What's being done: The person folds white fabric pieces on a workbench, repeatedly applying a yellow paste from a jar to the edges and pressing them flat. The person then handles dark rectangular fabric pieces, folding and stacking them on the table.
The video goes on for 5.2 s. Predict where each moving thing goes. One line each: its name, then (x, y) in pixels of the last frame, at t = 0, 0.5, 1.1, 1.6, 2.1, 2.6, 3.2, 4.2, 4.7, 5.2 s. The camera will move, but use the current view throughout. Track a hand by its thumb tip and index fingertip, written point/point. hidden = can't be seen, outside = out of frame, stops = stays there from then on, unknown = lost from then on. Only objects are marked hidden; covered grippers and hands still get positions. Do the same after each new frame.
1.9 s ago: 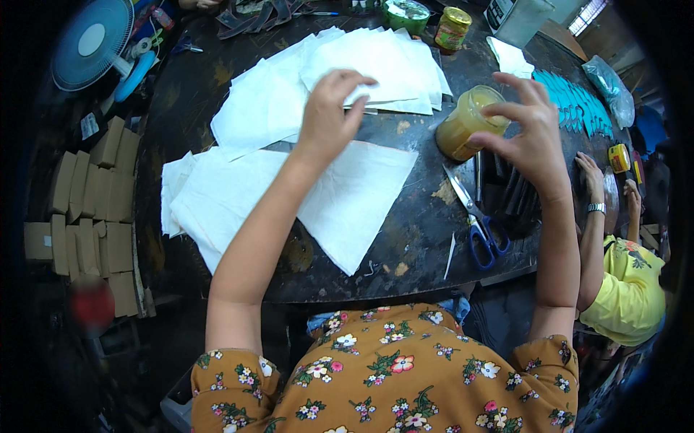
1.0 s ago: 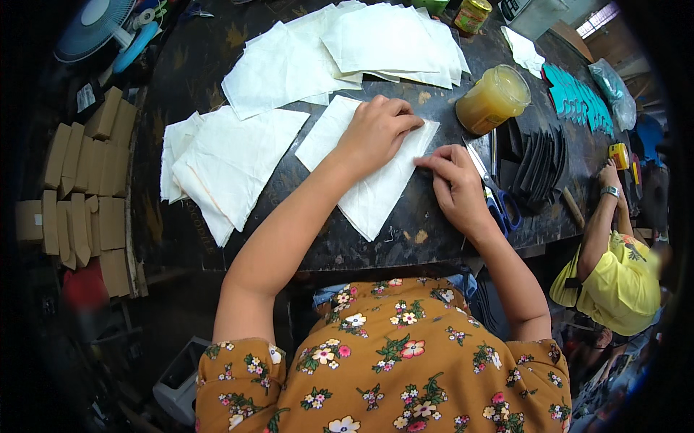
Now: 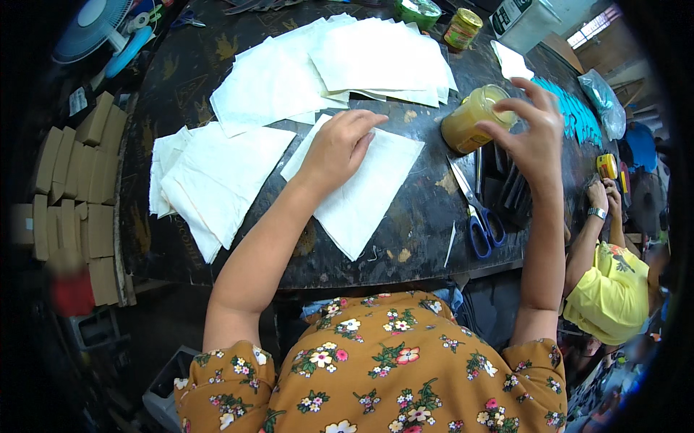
white fabric piece: (358, 182) (358, 182) (358, 182) (358, 182) (349, 179) (348, 184) (350, 185) (350, 56) stops
left hand: (369, 136)/(384, 118) (377, 148)/(395, 133) (385, 152)/(404, 145) (381, 150)/(401, 144) (329, 135)/(327, 117) (338, 138)/(338, 125) (335, 149)/(345, 137) (295, 44)/(288, 19) (382, 155)/(395, 145) (387, 158)/(402, 145)
right hand: (487, 122)/(505, 102) (460, 172)/(446, 154) (429, 188)/(414, 164) (390, 246)/(367, 226) (422, 212)/(409, 186) (421, 163)/(417, 118) (397, 141)/(395, 83) (493, 141)/(512, 110) (504, 154)/(514, 138) (428, 175)/(416, 157)

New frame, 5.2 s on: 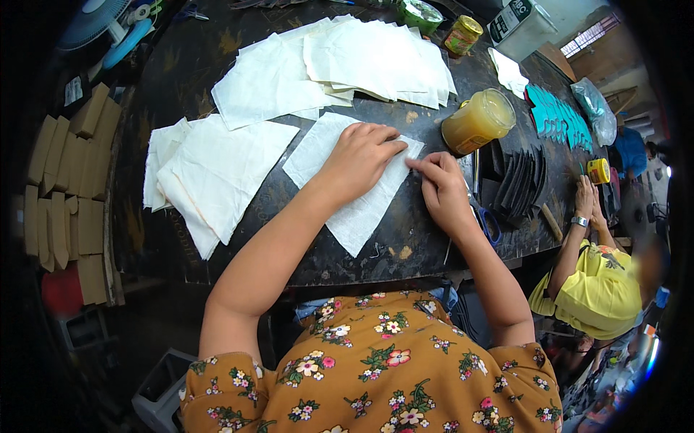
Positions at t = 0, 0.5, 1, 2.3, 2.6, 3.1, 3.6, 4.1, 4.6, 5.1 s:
white fabric piece: (354, 182) (354, 182) (354, 182) (354, 182) (354, 182) (344, 180) (324, 47) (321, 57) stops
left hand: (387, 157)/(402, 145) (386, 153)/(401, 142) (378, 151)/(393, 136) (386, 156)/(397, 138) (383, 154)/(393, 133) (364, 142)/(364, 127) (335, 19)/outside (217, 121)/(204, 96) (201, 148)/(191, 131) (190, 149)/(187, 141)
right hand: (427, 175)/(415, 157) (437, 209)/(421, 185) (504, 112)/(522, 102) (401, 249)/(373, 230) (433, 175)/(413, 145) (437, 186)/(431, 154) (410, 214)/(415, 175) (414, 211)/(413, 178) (414, 208)/(416, 175) (474, 155)/(493, 130)

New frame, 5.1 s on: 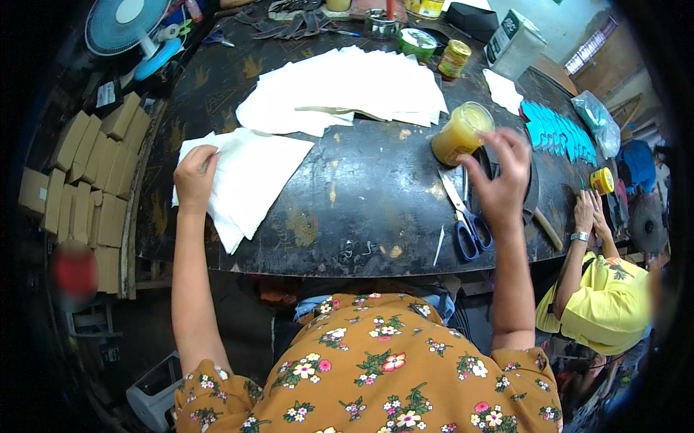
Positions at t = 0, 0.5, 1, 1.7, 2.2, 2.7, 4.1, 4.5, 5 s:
stack of white fabric pieces: (249, 179) (244, 173) (346, 179) (341, 184) stops
left hand: (215, 156)/(213, 149) (207, 136)/(206, 133) (309, 144)/(305, 137) (375, 162)/(391, 145) (377, 161)/(391, 144) (376, 159)/(390, 141) (315, 139)/(311, 126) (320, 141)/(317, 136) (321, 144)/(319, 134)
right hand: (457, 163)/(472, 138) (491, 127)/(506, 113) (457, 187)/(445, 167) (415, 163)/(404, 153) (400, 206)/(386, 182) (396, 235)/(375, 215) (432, 209)/(422, 184) (415, 222)/(412, 194) (414, 222)/(413, 192)

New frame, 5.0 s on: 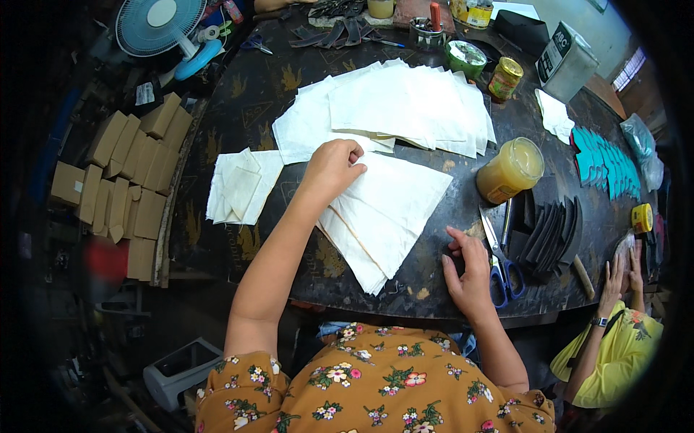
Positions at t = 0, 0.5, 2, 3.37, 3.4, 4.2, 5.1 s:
white fabric piece: (388, 206) (390, 199) (358, 103) (349, 104) stops
left hand: (360, 167)/(358, 156) (357, 160)/(375, 156) (324, 102)/(326, 77) (409, 202)/(434, 180) (410, 201)/(434, 180) (421, 195)/(433, 172) (418, 193)/(432, 171)
right hand: (448, 260)/(450, 230) (446, 261)/(450, 230) (529, 202)/(551, 157) (465, 202)/(454, 184) (463, 203)/(452, 185) (447, 229)/(433, 206) (425, 281)/(403, 255)

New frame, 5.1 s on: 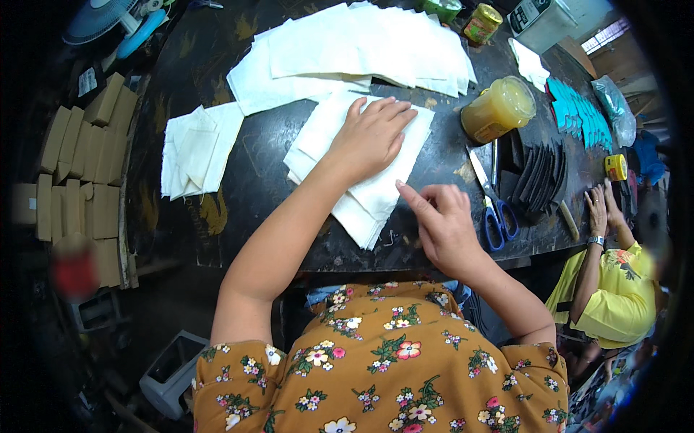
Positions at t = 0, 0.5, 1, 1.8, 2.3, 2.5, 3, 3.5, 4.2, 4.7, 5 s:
white fabric piece: (369, 159) (369, 159) (369, 159) (376, 154) (386, 46) (315, 34) (297, 53) stops
left hand: (398, 135)/(412, 111) (395, 135)/(410, 102) (361, 103)/(364, 71) (350, 117)/(354, 103) outside (261, 15)/(274, 8) (346, 81)/(354, 69) (390, 139)/(403, 128) (391, 139)/(405, 124) (393, 134)/(406, 121) (394, 133)/(405, 120)
right hand: (419, 229)/(393, 202) (436, 164)/(418, 133) (455, 142)/(447, 109) (465, 149)/(475, 104) (444, 100)/(419, 90) (459, 134)/(451, 99) (507, 128)/(523, 98) (518, 152)/(526, 142) (428, 164)/(412, 152) (395, 239)/(374, 214) (392, 244)/(370, 225)

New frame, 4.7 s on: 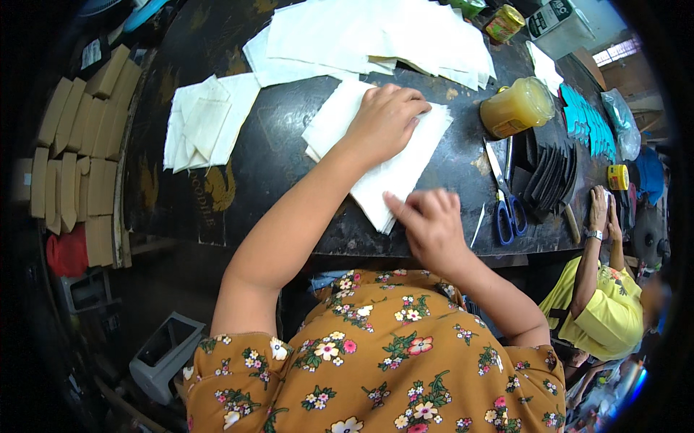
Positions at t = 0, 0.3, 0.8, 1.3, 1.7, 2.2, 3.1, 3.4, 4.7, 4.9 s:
white fabric piece: (382, 153) (382, 153) (382, 153) (382, 153) (382, 153) (382, 153) (376, 149) (381, 139) (316, 30) (316, 30)
left hand: (412, 120)/(425, 108) (413, 119)/(425, 107) (407, 119)/(421, 105) (410, 124)/(423, 112) (411, 126)/(424, 112) (405, 122)/(416, 103) (347, 92)/(342, 87) (356, 88)/(355, 63) (328, 40)/(331, 18) (366, 77)/(372, 65)
right hand: (408, 226)/(390, 199) (406, 230)/(386, 209) (519, 120)/(544, 95) (533, 138)/(542, 129) (440, 171)/(425, 150) (426, 213)/(408, 184) (450, 171)/(462, 120) (469, 153)/(482, 102) (524, 124)/(539, 98) (548, 105)/(564, 99)

